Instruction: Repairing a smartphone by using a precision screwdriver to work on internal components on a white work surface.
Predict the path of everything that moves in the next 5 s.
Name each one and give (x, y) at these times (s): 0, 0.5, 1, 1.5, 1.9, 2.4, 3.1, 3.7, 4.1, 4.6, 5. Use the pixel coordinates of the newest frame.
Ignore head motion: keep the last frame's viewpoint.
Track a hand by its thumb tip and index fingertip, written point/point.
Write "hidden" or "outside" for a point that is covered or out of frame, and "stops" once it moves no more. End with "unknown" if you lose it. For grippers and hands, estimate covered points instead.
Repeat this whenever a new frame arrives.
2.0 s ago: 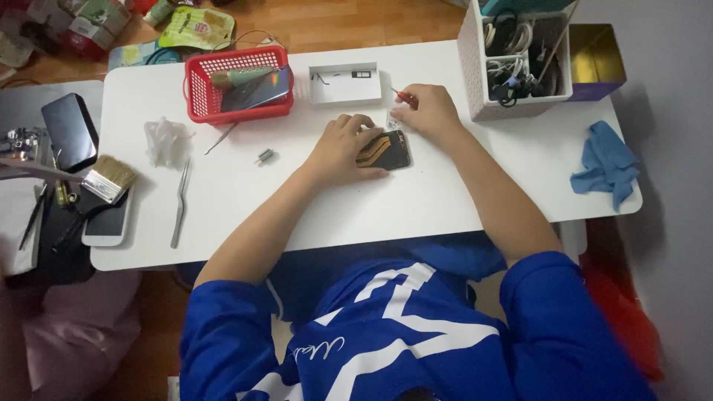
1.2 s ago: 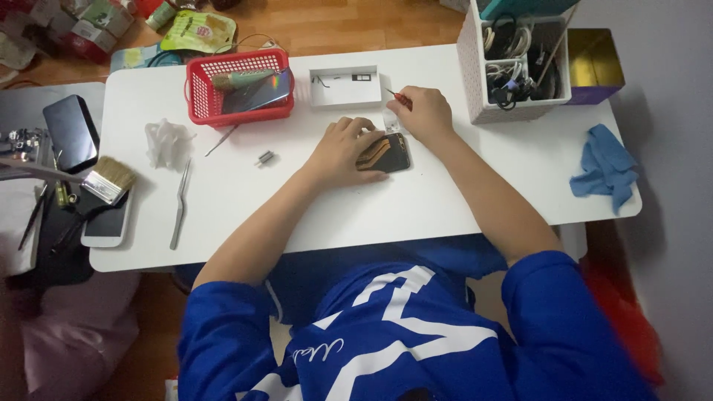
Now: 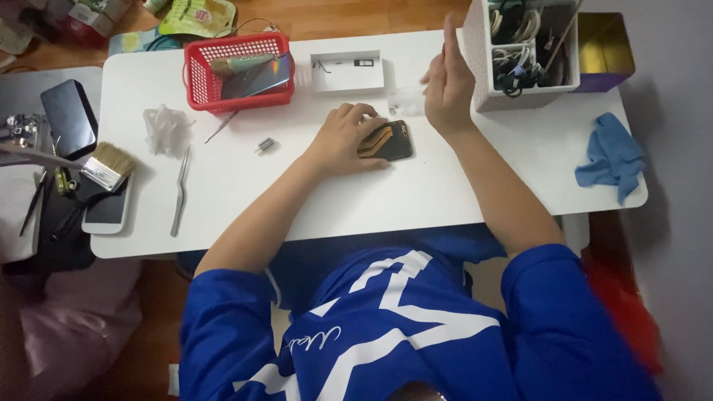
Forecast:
opened black smartphone with orange flex cables: (374, 144) (375, 144) (376, 144) (376, 144) (377, 143) (366, 138) (365, 137) (354, 139) (345, 142) stops
red precision screwdriver: (442, 65) (442, 71) (426, 80) (417, 85) (417, 85) (419, 83) (423, 80) (414, 88) (413, 91) (407, 90) (405, 92)
left hand: (386, 166)/(387, 121) (387, 166)/(387, 122) (388, 165)/(387, 121) (388, 166)/(388, 122) (387, 166)/(387, 121) (377, 159)/(374, 118) (377, 159)/(373, 118) (368, 158)/(357, 122) (361, 160)/(352, 108) (361, 156)/(358, 123) (362, 157)/(359, 121)
right hand: (440, 57)/(451, 22) (451, 78)/(469, 20) (410, 69)/(419, 100) (396, 84)/(405, 101) (396, 83)/(406, 99) (401, 80)/(405, 93) (408, 75)/(407, 85) (391, 85)/(393, 99) (390, 83)/(389, 96) stops

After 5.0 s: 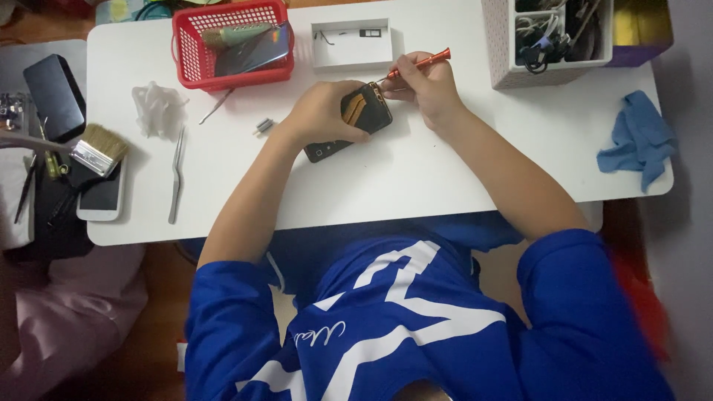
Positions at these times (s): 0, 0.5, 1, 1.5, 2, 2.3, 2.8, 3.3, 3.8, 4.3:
opened black smartphone with orange flex cables: (349, 121) (348, 122) (348, 123) (346, 126) (343, 128) (343, 127) (345, 127) (345, 128) (347, 134) (358, 142)
red precision screwdriver: (417, 66) (415, 67) (415, 67) (414, 70) (410, 74) (417, 74) (412, 82) (409, 84) (406, 85) (395, 95)
left hand: (368, 139)/(365, 99) (366, 139)/(364, 104) (367, 139)/(363, 100) (362, 82)/(345, 117) (366, 86)/(348, 110) (367, 83)/(340, 110) (362, 82)/(340, 111) (364, 84)/(340, 112) (368, 91)/(351, 120) (382, 111)/(380, 122)
right hand: (398, 57)/(393, 73) (396, 58)/(393, 74) (395, 61)/(393, 75) (392, 64)/(390, 77) (389, 69)/(386, 80) (398, 64)/(392, 77) (388, 76)/(386, 84) (384, 80)/(382, 86) (380, 83)/(393, 95) (373, 95)/(375, 103)

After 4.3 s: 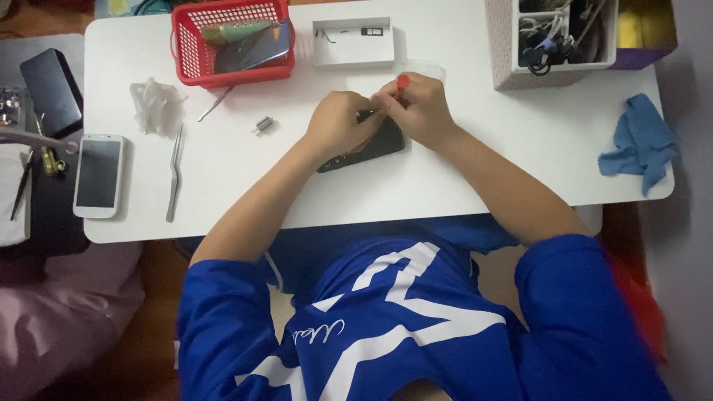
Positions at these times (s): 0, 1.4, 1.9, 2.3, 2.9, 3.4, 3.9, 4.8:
red precision screwdriver: (398, 95) (402, 78) (397, 79) stops
left hand: (384, 111)/(381, 121) (382, 115)/(382, 110) (381, 116)/(377, 118) (380, 115)/(383, 111) (382, 114)/(381, 115) (384, 114)/(381, 113) (380, 115)/(382, 112) (392, 155)/(381, 105)
right hand: (376, 95)/(377, 103) (380, 96)/(420, 21) (390, 78)/(395, 43) (402, 65)/(390, 45) (388, 77)/(392, 72) (397, 72)/(389, 52) (399, 79)/(386, 51) (401, 75)/(393, 43)

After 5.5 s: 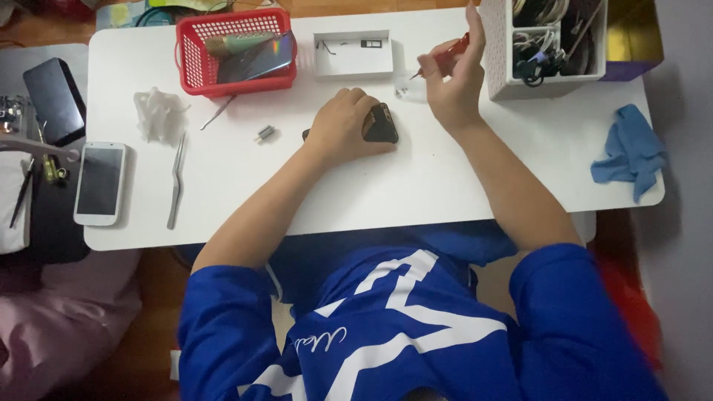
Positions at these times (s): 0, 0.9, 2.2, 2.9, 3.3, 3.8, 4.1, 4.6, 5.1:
opened black smartphone with orange flex cables: (354, 131) (355, 130) (352, 125) (344, 115) stops
red precision screwdriver: (441, 58) (425, 67) (427, 66) (414, 78) (420, 73) (423, 73) (424, 72) (426, 70) (421, 76)
left hand: (391, 149)/(374, 112) (393, 146)/(385, 109) (387, 136)/(378, 107) (380, 126)/(368, 87) (378, 131)/(365, 82) (382, 129)/(371, 74) stops
right hand: (422, 55)/(469, 11) (411, 65)/(438, 21) (416, 57)/(443, 19) (403, 72)/(420, 40) (411, 65)/(428, 37) (415, 62)/(433, 35) (418, 59)/(437, 33) (420, 56)/(440, 31) (415, 62)/(430, 38)

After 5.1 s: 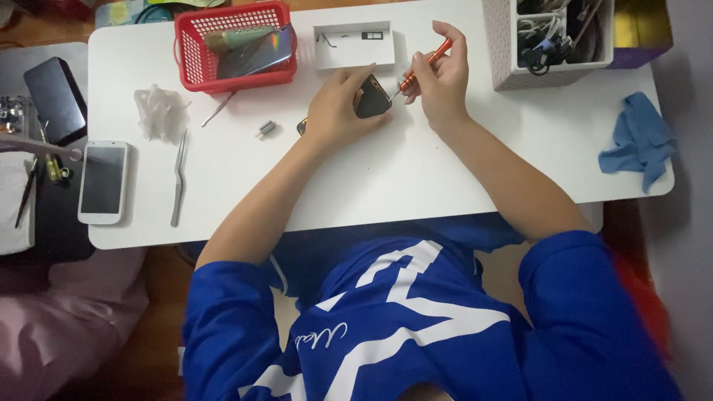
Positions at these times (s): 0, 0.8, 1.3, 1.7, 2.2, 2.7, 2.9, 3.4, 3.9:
red precision screwdriver: (423, 68) (422, 68) (421, 68) (399, 87) (387, 87) (392, 88) (394, 85) (392, 89) (389, 96)
right hand: (417, 54)/(432, 29) (417, 55)/(428, 30) (416, 56)/(428, 27) (402, 77)/(398, 41) (397, 86)/(381, 63) (390, 82)/(385, 59) (397, 83)/(390, 47) (396, 84)/(388, 51) (403, 88)/(380, 66)

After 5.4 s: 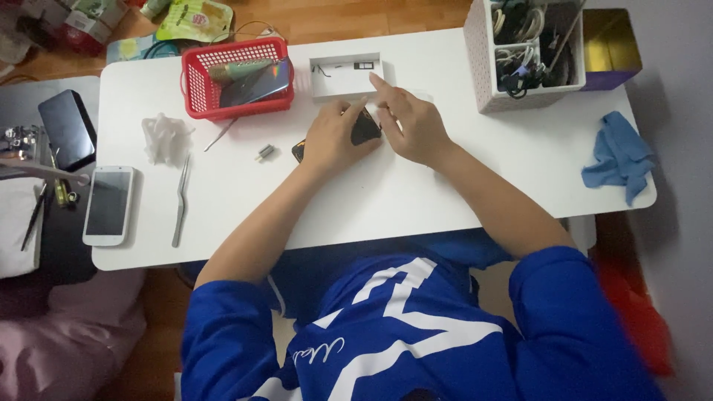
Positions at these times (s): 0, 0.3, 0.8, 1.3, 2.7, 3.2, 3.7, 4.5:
red precision screwdriver: (381, 115) (384, 115) (417, 83) (409, 89) (417, 84) (400, 103) (395, 107) (393, 110)
left hand: (377, 140)/(366, 99) (377, 141)/(364, 118) (380, 143)/(364, 119) (380, 143)/(364, 110) (381, 145)/(365, 111) (365, 155)/(365, 109) stops
right hand: (384, 108)/(374, 80) (381, 111)/(375, 83) (417, 74)/(419, 53) (411, 82)/(408, 64) (420, 73)/(428, 48) (398, 93)/(401, 67) (392, 99)/(394, 74) (390, 101)/(390, 81)

